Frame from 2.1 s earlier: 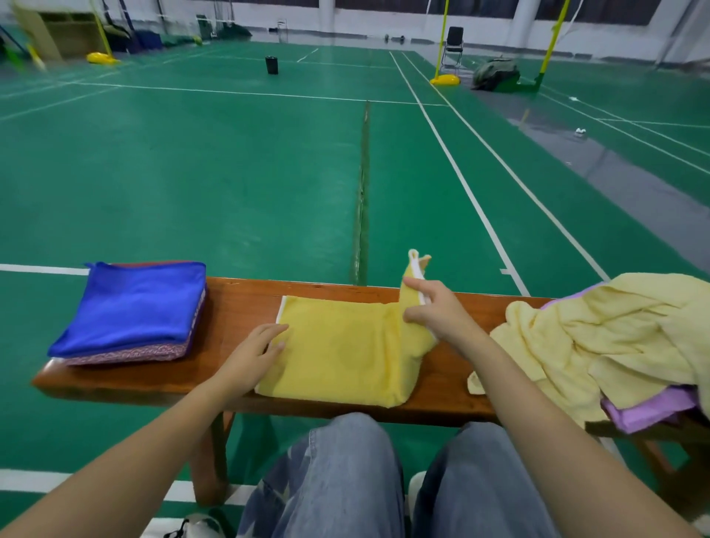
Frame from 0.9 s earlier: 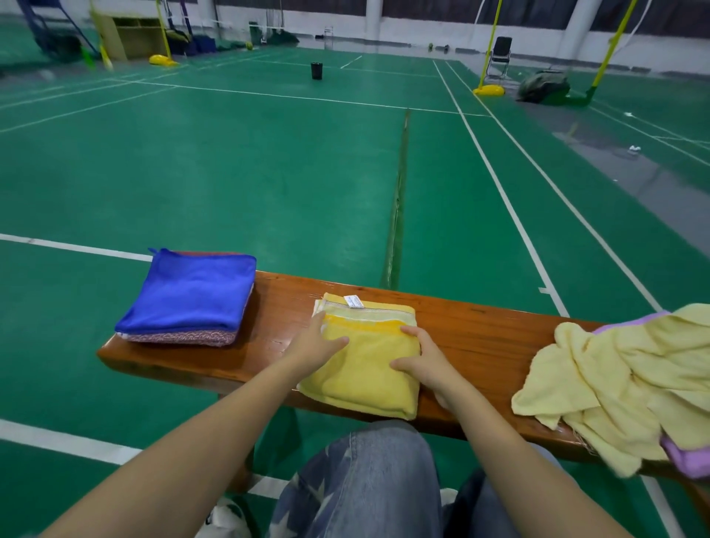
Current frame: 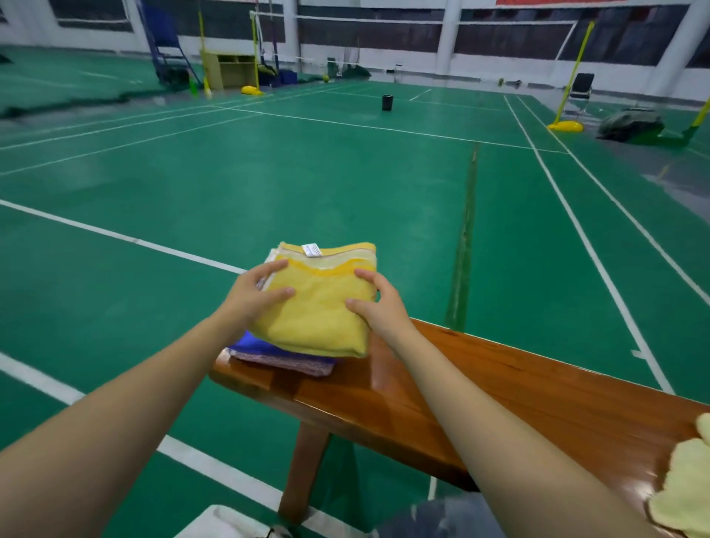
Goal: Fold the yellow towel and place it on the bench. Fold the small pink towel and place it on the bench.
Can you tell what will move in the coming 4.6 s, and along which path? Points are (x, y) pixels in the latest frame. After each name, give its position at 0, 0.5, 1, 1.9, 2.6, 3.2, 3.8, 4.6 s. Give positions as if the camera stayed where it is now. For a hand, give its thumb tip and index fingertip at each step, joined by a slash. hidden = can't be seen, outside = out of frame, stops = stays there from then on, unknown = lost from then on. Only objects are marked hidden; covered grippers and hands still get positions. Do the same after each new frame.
yellow towel with striped border: (317, 300) (297, 312) (318, 321) stops
small pink towel: hidden hidden hidden outside outside outside outside (603, 418)
left hand: (295, 290)/(290, 261) (275, 307)/(272, 288) (323, 303)/(315, 278) outside outside outside outside/(643, 350) (589, 304)/(584, 317)
right hand: (346, 301)/(353, 271) (315, 321)/(332, 296) (366, 317)/(381, 289) outside outside outside (705, 331)/(692, 347) (599, 392)/(601, 374)

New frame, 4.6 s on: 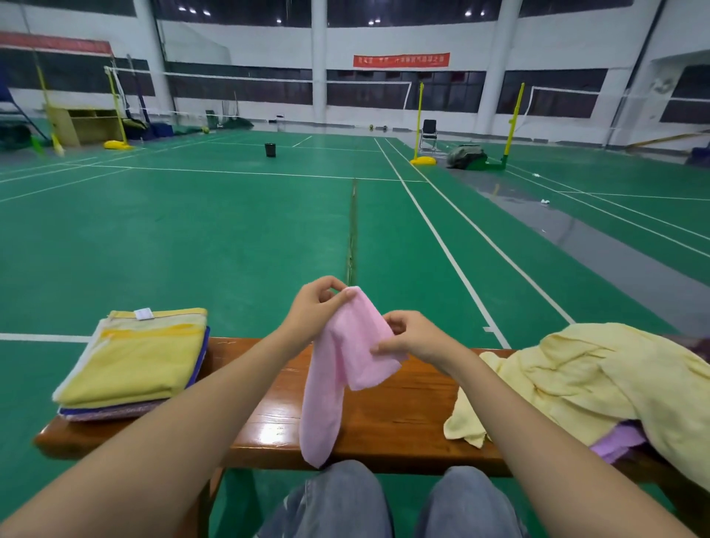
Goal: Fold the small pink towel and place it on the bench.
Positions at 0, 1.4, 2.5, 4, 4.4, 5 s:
small pink towel: (342, 361) (365, 353) (372, 321) (365, 428) (365, 423) (339, 391)
left hand: (353, 289)/(348, 299) (334, 274)/(337, 282) (332, 279)/(334, 285) (347, 390)/(324, 400) (349, 405)/(338, 412) (320, 385)/(318, 360)
right hand: (369, 349)/(373, 337) (407, 288)/(408, 283) (405, 282)/(408, 279) (376, 406)/(393, 385) (375, 417)/(391, 387) (356, 399)/(348, 374)

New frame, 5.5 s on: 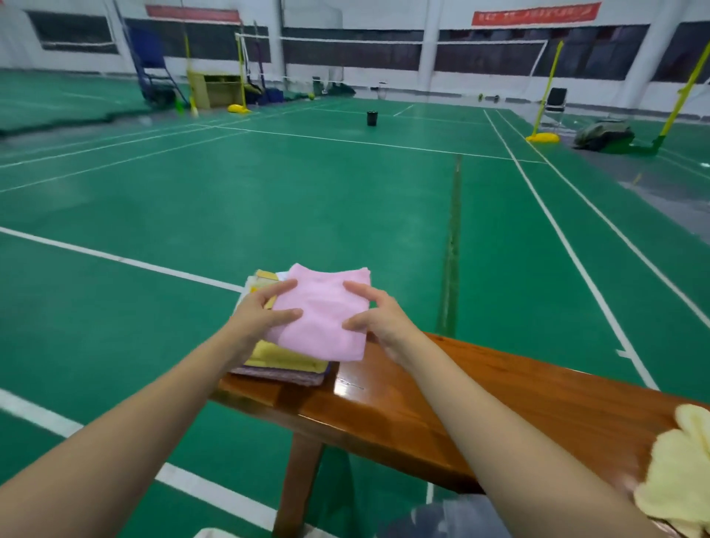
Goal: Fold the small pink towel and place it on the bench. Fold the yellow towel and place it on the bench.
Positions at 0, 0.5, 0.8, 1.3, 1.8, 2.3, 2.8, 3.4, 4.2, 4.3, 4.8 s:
small pink towel: (322, 312) (293, 315) (304, 320) stops
left hand: (303, 313)/(299, 280) (271, 324)/(263, 299) (307, 312)/(295, 285) (563, 349)/(522, 308) outside outside outside (675, 352)/(687, 360) (479, 369)/(474, 364) (497, 370)/(487, 357) (614, 419)/(573, 376)
right hand: (343, 328)/(338, 284) (305, 321)/(319, 296) (340, 320)/(354, 293) (580, 367)/(590, 335) outside outside outside outside (628, 465)/(634, 425) (629, 461)/(635, 425) outside

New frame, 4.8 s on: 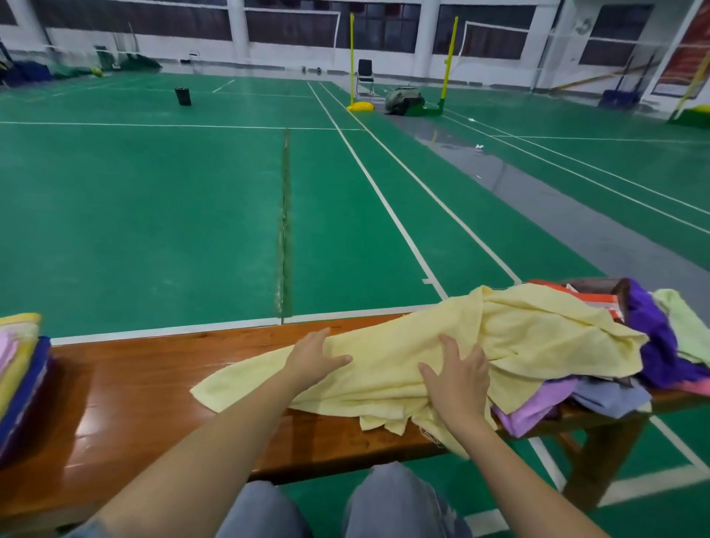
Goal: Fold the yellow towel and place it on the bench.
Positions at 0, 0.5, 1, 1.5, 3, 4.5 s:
large pale yellow towel: (455, 349) (448, 347) (291, 370) (299, 389) (318, 375) (238, 394)
left hand: (352, 355)/(328, 327) (333, 323)/(326, 336) (147, 327)/(136, 349) (176, 374)/(166, 375) (244, 374)/(232, 376) (164, 315)/(148, 333)
right hand: (422, 357)/(444, 333) (419, 349)/(415, 313) (284, 360)/(271, 315) (278, 393)/(282, 371) (359, 393)/(354, 357) (342, 316)/(341, 311)

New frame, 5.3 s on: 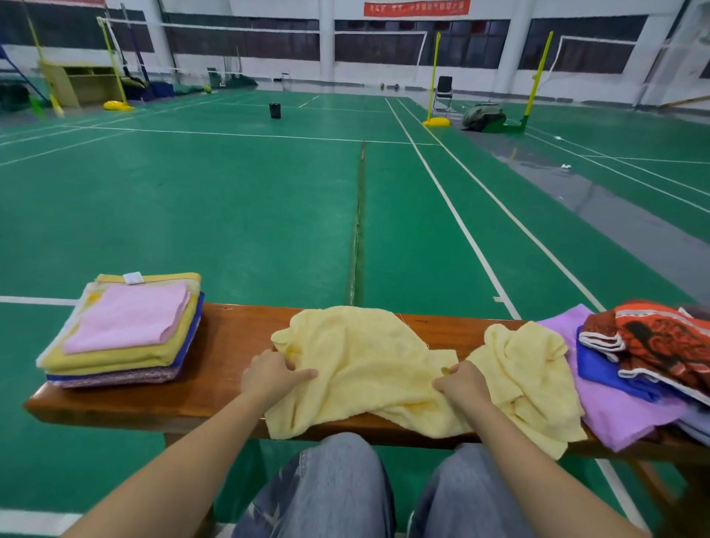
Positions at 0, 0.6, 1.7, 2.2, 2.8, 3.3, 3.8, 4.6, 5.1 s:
large pale yellow towel: (361, 368) (378, 361) (383, 273) (375, 284) (379, 254) (361, 295) (346, 298) (366, 290) (353, 291)
left hand: (319, 367)/(294, 374) (292, 311)/(293, 325) (238, 132)/(209, 94) (241, 160)/(214, 115) (223, 118)/(221, 98) (231, 110)/(241, 84) (211, 130)/(219, 103) (226, 112)/(228, 78) (217, 138)/(218, 107)
right hand: (438, 382)/(448, 374) (460, 323)/(457, 324) (535, 166)/(533, 152) (519, 158)/(513, 159) (548, 132)/(549, 132) (499, 194)/(503, 208) (500, 222)/(495, 188) (520, 183)/(532, 186) (509, 207)/(504, 186)

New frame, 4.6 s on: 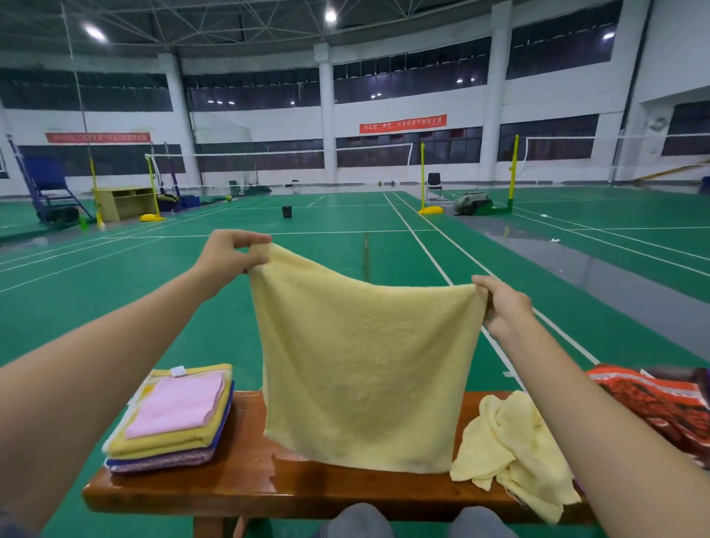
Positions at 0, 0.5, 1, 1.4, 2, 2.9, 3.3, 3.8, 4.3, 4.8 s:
large pale yellow towel: (366, 368) (357, 370) (353, 371) (352, 361) (365, 294) (371, 436) (374, 459) (374, 452) (377, 451) (381, 450)
left hand: (269, 255)/(270, 235) (262, 271)/(262, 250) (246, 277)/(239, 259) (250, 268)/(242, 265) (274, 243)/(272, 241) (285, 419)/(284, 427) (285, 445)/(283, 452) (281, 404)/(279, 410) (303, 394)/(297, 398) (315, 423)/(310, 409)
right hand: (466, 284)/(474, 286) (463, 300)/(460, 284) (456, 292)/(453, 285) (450, 277)/(451, 279) (463, 247)/(464, 249) (466, 418)/(468, 418) (484, 443)/(487, 443) (467, 401)/(471, 408) (449, 399)/(452, 405) (452, 418)/(468, 409)

